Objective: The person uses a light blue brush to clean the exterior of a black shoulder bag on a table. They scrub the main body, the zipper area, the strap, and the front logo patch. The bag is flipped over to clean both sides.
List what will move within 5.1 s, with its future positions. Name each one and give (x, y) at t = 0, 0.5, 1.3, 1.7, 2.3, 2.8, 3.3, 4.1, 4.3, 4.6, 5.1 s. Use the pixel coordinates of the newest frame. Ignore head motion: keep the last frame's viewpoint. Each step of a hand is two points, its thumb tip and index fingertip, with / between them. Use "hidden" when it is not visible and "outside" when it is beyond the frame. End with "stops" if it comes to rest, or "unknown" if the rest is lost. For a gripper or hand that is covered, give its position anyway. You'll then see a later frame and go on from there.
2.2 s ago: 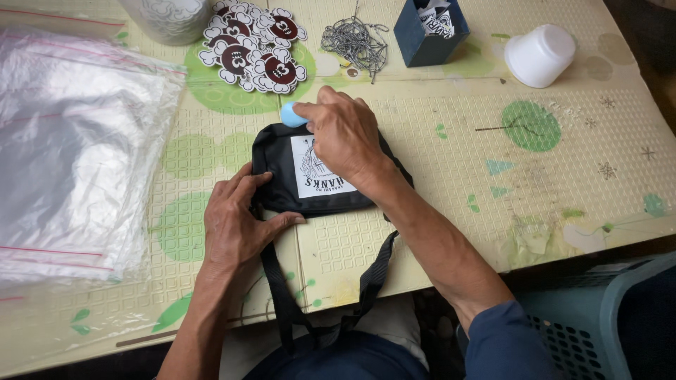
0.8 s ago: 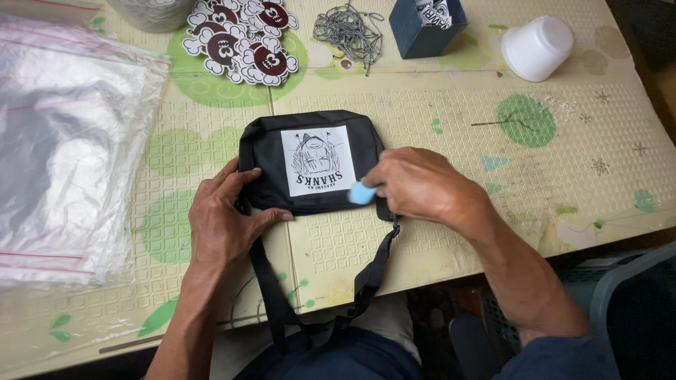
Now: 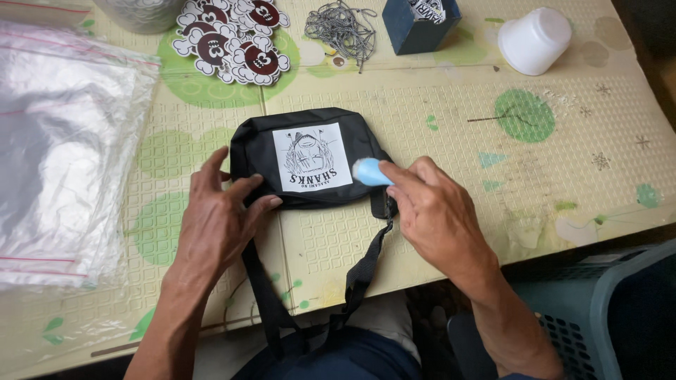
light blue brush: (378, 175) (279, 200) (341, 222) (299, 300) (265, 250) (468, 202) (416, 149) (424, 145) (462, 121) (435, 146) (435, 159)
left hand: (275, 199)/(258, 182) (264, 171)/(255, 195) (267, 180)/(244, 197) (272, 186)/(265, 197) (250, 187)/(248, 160) (400, 166)/(394, 150) (379, 142)/(382, 139) (381, 145)/(385, 145) (388, 148)/(386, 149) (398, 166)/(386, 150) (364, 141)/(372, 131)
right hand: (393, 187)/(378, 168) (306, 220)/(280, 200) (359, 242)/(346, 214) (323, 309)/(296, 291) (285, 250)/(260, 238) (443, 211)/(452, 198) (395, 173)/(413, 172) (417, 167)/(429, 159) (453, 144)/(472, 133) (442, 152)/(459, 145) (448, 166)/(432, 156)

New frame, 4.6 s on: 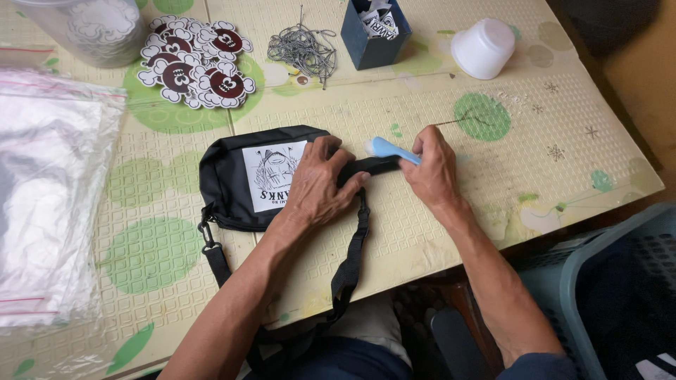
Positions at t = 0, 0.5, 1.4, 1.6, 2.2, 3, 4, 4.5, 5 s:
light blue brush: (399, 153) (393, 166) (348, 164) (328, 132) (378, 168) (392, 146) (367, 238) (408, 145) (404, 150)
left hand: (363, 175)/(351, 160) (329, 154)/(336, 144) (318, 159)/(314, 139) (320, 155)/(316, 141) (308, 155)/(309, 137) (315, 147)/(309, 129) (320, 145)/(308, 134) (354, 171)/(340, 160) (353, 172)/(342, 164)
right hand: (407, 158)/(420, 150) (405, 171)/(390, 163) (357, 165)/(348, 162) (341, 144)/(337, 145) (391, 173)/(377, 166) (376, 157)/(394, 147) (376, 235)/(367, 233) (376, 178)/(401, 165) (384, 184)/(403, 159)

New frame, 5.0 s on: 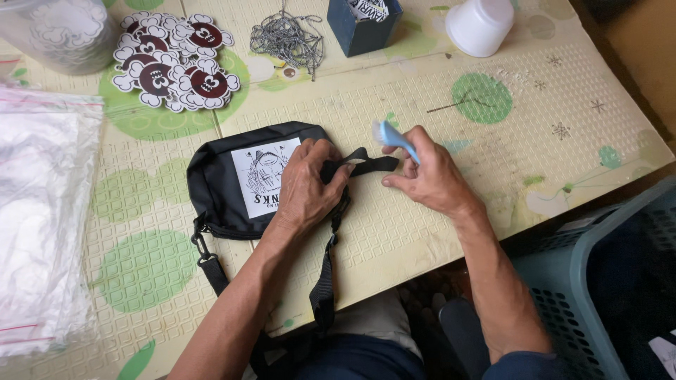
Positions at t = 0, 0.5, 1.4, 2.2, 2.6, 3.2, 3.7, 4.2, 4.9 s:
light blue brush: (401, 142) (416, 128) (419, 135) (417, 132) (421, 133) (423, 140) (402, 150) (395, 160) (409, 156)
left hand: (349, 169)/(337, 162) (358, 174)/(357, 172) (355, 171)/(358, 161) (355, 174)/(358, 170) (357, 171)/(352, 162) (354, 185)/(356, 174) (353, 185)/(355, 175) (353, 187)/(354, 178) (226, 150)/(230, 142)
right hand: (383, 179)/(400, 151) (403, 160)/(405, 142) (400, 160)/(414, 156) (398, 142)/(418, 158) (400, 150)/(418, 158) (406, 144)/(424, 157) (400, 171)/(385, 151) (392, 186)/(375, 163) (416, 159)/(414, 130)

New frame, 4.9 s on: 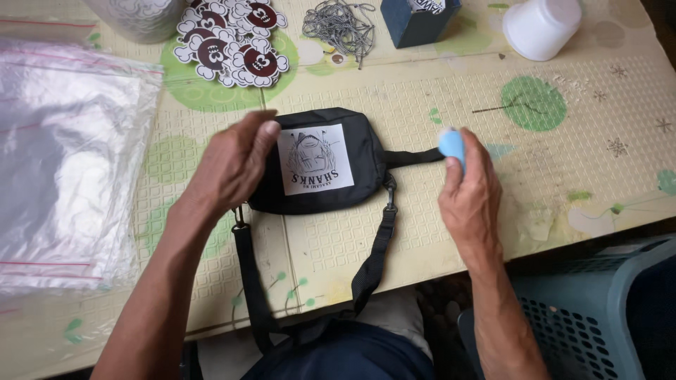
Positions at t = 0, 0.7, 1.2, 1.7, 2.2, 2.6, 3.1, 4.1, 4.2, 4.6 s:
light blue brush: (454, 151) (270, 181) (248, 191) (458, 195) (483, 154) (460, 164) (468, 171) stops
left hand: (275, 124)/(278, 118) (242, 201)/(233, 185) (227, 195)/(240, 181) (228, 207)/(242, 177) (288, 212)/(287, 201) (275, 190)/(267, 192) (272, 176)/(267, 187) (274, 186)/(264, 196) (272, 188)/(264, 197) (278, 191)/(269, 190)
right hand: (459, 156)/(461, 126) (274, 183)/(264, 177) (257, 199)/(243, 194) (468, 207)/(458, 191) (473, 173)/(470, 167) (447, 185)/(448, 177) (426, 189)/(422, 181) (343, 191)/(347, 191) (343, 188)/(360, 185) (361, 169)/(357, 160)

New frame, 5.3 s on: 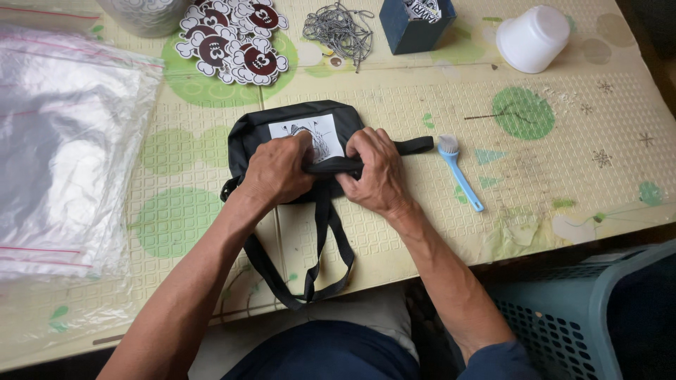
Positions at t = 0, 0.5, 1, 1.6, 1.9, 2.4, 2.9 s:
black shoulder bag with white logo patch: (302, 150) (302, 149) (303, 148) (297, 149) (292, 149) (289, 147) (291, 139)
left hand: (314, 172)/(306, 162) (320, 182)/(308, 160) (314, 174)/(310, 160) (327, 205)/(301, 171) (229, 187)/(248, 182) (225, 218)/(244, 210) (234, 226)/(248, 213)
right hand: (338, 166)/(353, 159) (346, 164)/(350, 148) (336, 185)/(338, 146) (357, 209)/(328, 188) (297, 289)/(297, 269) (316, 312)/(296, 245) (325, 269)/(330, 247)

